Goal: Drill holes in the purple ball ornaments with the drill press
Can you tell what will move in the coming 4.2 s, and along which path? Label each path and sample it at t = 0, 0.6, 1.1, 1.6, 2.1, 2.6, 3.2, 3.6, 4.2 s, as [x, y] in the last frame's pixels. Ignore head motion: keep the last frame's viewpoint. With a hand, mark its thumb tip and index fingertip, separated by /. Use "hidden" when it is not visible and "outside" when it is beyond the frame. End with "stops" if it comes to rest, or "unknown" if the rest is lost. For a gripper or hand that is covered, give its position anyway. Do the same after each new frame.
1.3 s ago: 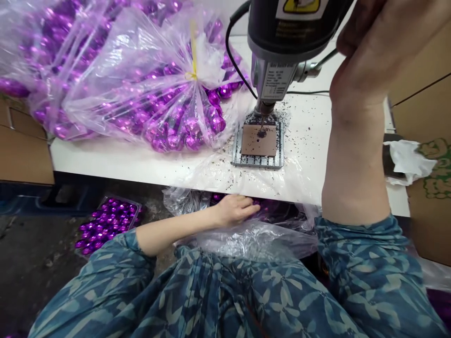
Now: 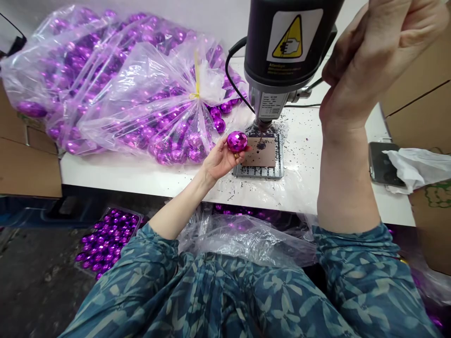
purple ball ornament: [237, 142] [246, 146] [255, 145] [261, 147] [261, 147] [260, 147] [261, 146] [257, 198] hidden
drill press feed lever: [317, 84] [318, 83] [317, 85] [318, 84] [313, 94] [310, 100] [311, 99] [315, 87] [317, 86]
left hand: [229, 128]/[245, 139] [247, 148]/[241, 138] [255, 152]/[252, 139] [262, 156]/[258, 140] [263, 156]/[257, 141] [263, 156]/[257, 141] [264, 155]/[257, 141] [260, 210]/[262, 199] [228, 132]/[229, 126]
right hand: outside/[370, 37] outside/[372, 32] outside/[362, 37] outside/[360, 47] [378, 47]/[322, 79] [344, 94]/[331, 128] [343, 93]/[326, 130] outside/[363, 58] outside/[358, 59]

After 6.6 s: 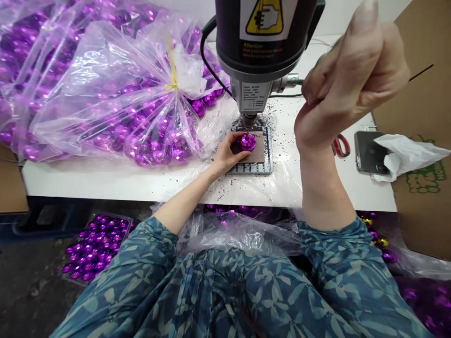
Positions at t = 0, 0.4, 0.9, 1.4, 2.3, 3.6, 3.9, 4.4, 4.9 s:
purple ball ornament: [248, 143] [248, 143] [248, 144] [239, 201] hidden hidden hidden hidden hidden
purple ball ornament: [199, 108] [199, 108] [199, 108] [199, 108] [205, 98] [249, 142] stops
drill press feed lever: [299, 82] [298, 88] [295, 95] [303, 70] [305, 66] [304, 70] [300, 77] [296, 86] [295, 91]
left hand: [252, 153]/[246, 135] [252, 153]/[245, 135] [251, 153]/[245, 135] [245, 205]/[246, 191] [210, 109]/[209, 97] [251, 152]/[246, 135] stops
right hand: [372, 11]/[321, 84] [336, 76]/[316, 116] [313, 108]/[305, 136] outside/[356, 19] unknown

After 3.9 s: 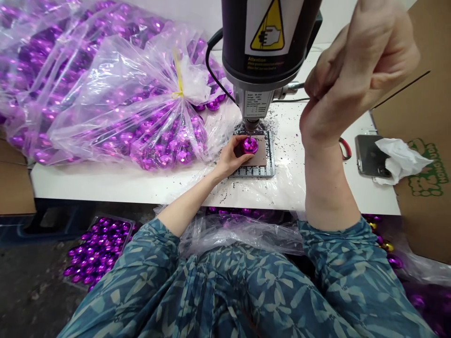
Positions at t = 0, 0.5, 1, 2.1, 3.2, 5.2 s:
purple ball ornament: [212, 104] [212, 104] [212, 104] [212, 104] [195, 115] [429, 298]
drill press feed lever: [300, 86] [296, 94] [295, 98] [304, 75] [304, 72] hidden
right hand: outside/[334, 70] [334, 86]/[320, 122] [314, 113]/[304, 138] outside/[362, 0] outside/[358, 14] unknown

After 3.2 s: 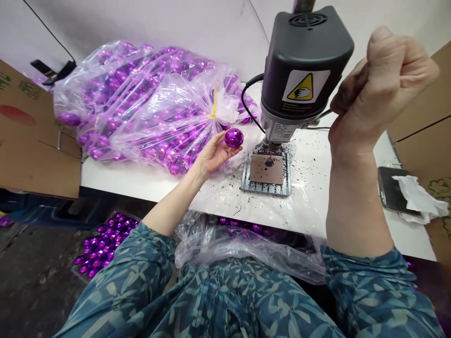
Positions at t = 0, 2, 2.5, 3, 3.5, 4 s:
purple ball ornament: [234, 138] [411, 327] hidden hidden hidden hidden
left hand: [227, 128]/[236, 132] [415, 317]/[404, 305] outside [272, 178]/[268, 187] [232, 139]/[239, 136] [243, 132]/[244, 122]

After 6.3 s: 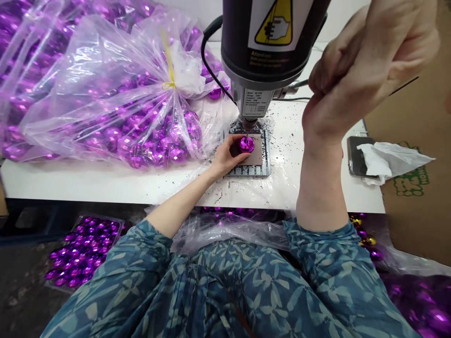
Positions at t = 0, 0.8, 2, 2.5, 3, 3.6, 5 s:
drill press feed lever: [302, 84] [296, 98] hidden hidden [308, 68] [308, 68] hidden
clear bag of purple ornaments with yellow tie: [118, 101] [118, 101] [118, 101] [120, 101] [128, 102] [135, 103] [135, 103]
left hand: [249, 154]/[244, 137] [250, 154]/[244, 137] [226, 200]/[234, 204] [145, 142]/[101, 133] unknown
right hand: outside/[324, 45] [323, 110]/[303, 135] unknown

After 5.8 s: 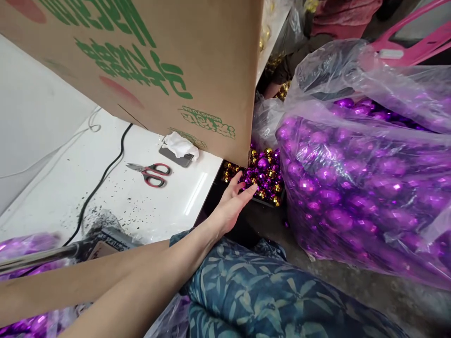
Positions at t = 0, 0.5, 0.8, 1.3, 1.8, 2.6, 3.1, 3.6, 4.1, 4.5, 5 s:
purple ball ornament: hidden hidden hidden hidden hidden [28, 306] [8, 334] [60, 287] [82, 266] [96, 255] [97, 255]
left hand: [254, 183]/[242, 171] [203, 329]/[227, 337] outside [61, 301]/[59, 283] [71, 292]/[53, 280] [50, 295]/[44, 289] outside/[4, 320] [46, 297]/[51, 285] [78, 271]/[72, 261] [109, 256]/[86, 254] [110, 256]/[87, 256]

